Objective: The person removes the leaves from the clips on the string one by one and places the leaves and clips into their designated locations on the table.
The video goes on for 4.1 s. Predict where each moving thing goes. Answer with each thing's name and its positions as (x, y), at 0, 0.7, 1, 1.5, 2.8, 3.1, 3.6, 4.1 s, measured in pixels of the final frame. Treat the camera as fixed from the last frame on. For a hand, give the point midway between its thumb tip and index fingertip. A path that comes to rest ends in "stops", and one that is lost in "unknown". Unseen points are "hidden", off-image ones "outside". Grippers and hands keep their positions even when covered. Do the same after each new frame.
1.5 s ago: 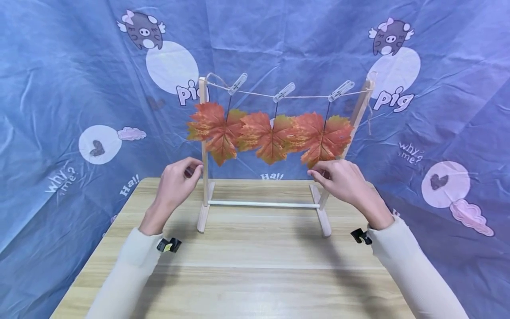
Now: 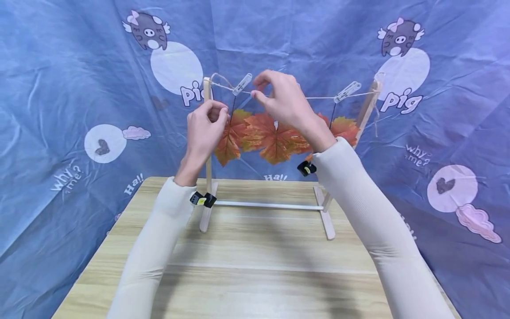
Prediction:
orange maple leaf: (229, 137) (230, 139) (230, 138) (228, 139) (214, 164) (217, 177) (228, 192) (237, 208)
pale blue clothespin: (242, 84) (242, 86) (242, 86) (243, 79) (276, 96) (292, 111) (310, 141) (332, 168)
left hand: (229, 106) (240, 95) (241, 96) (239, 94) (216, 121) (217, 135) (222, 155) (231, 174)
right hand: (256, 88) (248, 74) (247, 76) (248, 68) (283, 88) (300, 101) (320, 138) (342, 167)

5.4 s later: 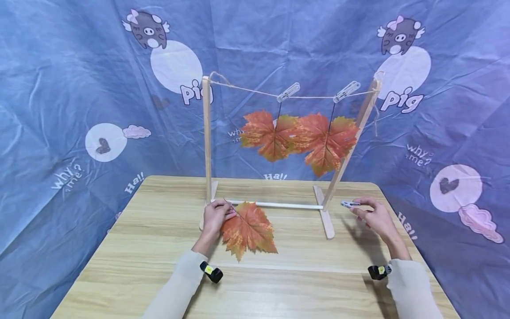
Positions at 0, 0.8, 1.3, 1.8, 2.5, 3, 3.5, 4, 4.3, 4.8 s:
pale blue clothespin: (351, 205) (345, 217) stops
left hand: (234, 205) (235, 217) (235, 219) (234, 217) (239, 207) (248, 197) (256, 177) (261, 151) (268, 134) (278, 111)
right hand: (360, 206) (354, 220) (354, 220) (354, 214) (339, 199) (320, 192) (306, 174) (299, 142) (298, 117) (302, 79)

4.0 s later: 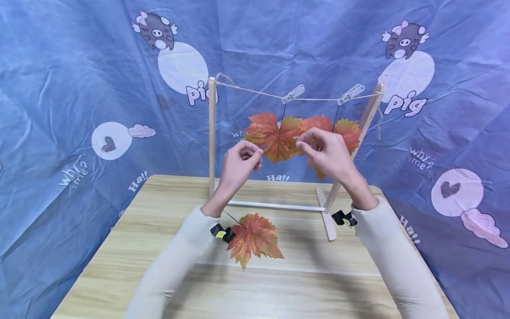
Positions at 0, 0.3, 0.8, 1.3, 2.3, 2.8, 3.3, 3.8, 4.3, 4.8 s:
orange maple leaf: (277, 136) (277, 136) (277, 136) (284, 139) (283, 139) (273, 142) (261, 150) (255, 167) (253, 185) (257, 203)
pale blue clothespin: (293, 93) (293, 93) (293, 93) (292, 96) (294, 86) (301, 82) (308, 94) (314, 119) (321, 146) (329, 167)
left hand: (266, 152) (273, 135) (283, 113) (291, 105) (292, 103) (282, 105) (268, 115) (259, 134) (255, 151) (256, 170)
right hand: (303, 143) (303, 119) (308, 82) (301, 84) (304, 77) (313, 71) (319, 88) (325, 115) (332, 143) (340, 166)

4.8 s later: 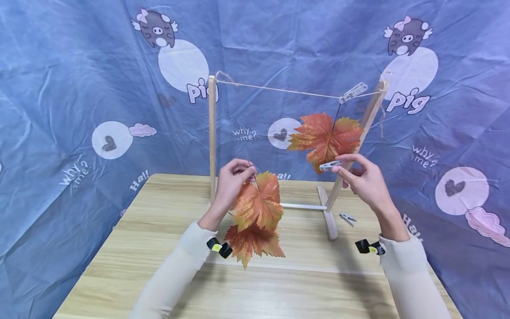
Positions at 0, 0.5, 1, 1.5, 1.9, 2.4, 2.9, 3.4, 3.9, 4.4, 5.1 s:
orange maple leaf: (258, 202) (262, 216) (263, 225) (263, 231) (262, 234) stops
pale blue clothespin: (331, 165) (342, 186) (347, 205) (351, 221) (350, 226) stops
left hand: (258, 168) (256, 182) (255, 197) (253, 206) (251, 211) (248, 216) (251, 205) (263, 186) (289, 162) (311, 141) (337, 114)
right hand: (342, 164) (352, 187) (356, 207) (359, 224) (359, 230) (358, 230) (356, 214) (348, 187) (346, 157) (353, 124) (371, 82)

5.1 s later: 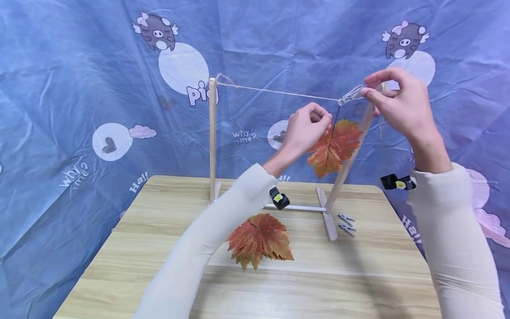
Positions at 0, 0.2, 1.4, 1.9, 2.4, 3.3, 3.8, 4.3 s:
orange maple leaf: (333, 146) (333, 146) (327, 144) (323, 147) (311, 155) (285, 169) (276, 180) (269, 192)
pale blue clothespin: (351, 95) (350, 95) (351, 90) (356, 84) (360, 91) (345, 133) (346, 150) (348, 166)
left hand: (337, 116) (339, 111) (343, 109) (338, 111) (322, 118) (287, 136) (276, 149) (267, 160)
right hand: (369, 85) (366, 82) (366, 81) (373, 75) (376, 84) (358, 131) (360, 149) (360, 164)

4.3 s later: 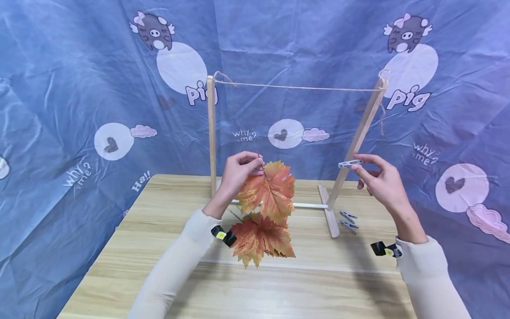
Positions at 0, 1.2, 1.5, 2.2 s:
orange maple leaf: (269, 191) (265, 225) (265, 230) (267, 238)
pale blue clothespin: (350, 164) (355, 192) (356, 198) (353, 208)
left hand: (267, 159) (261, 194) (260, 201) (261, 214)
right hand: (361, 162) (366, 193) (367, 199) (365, 210)

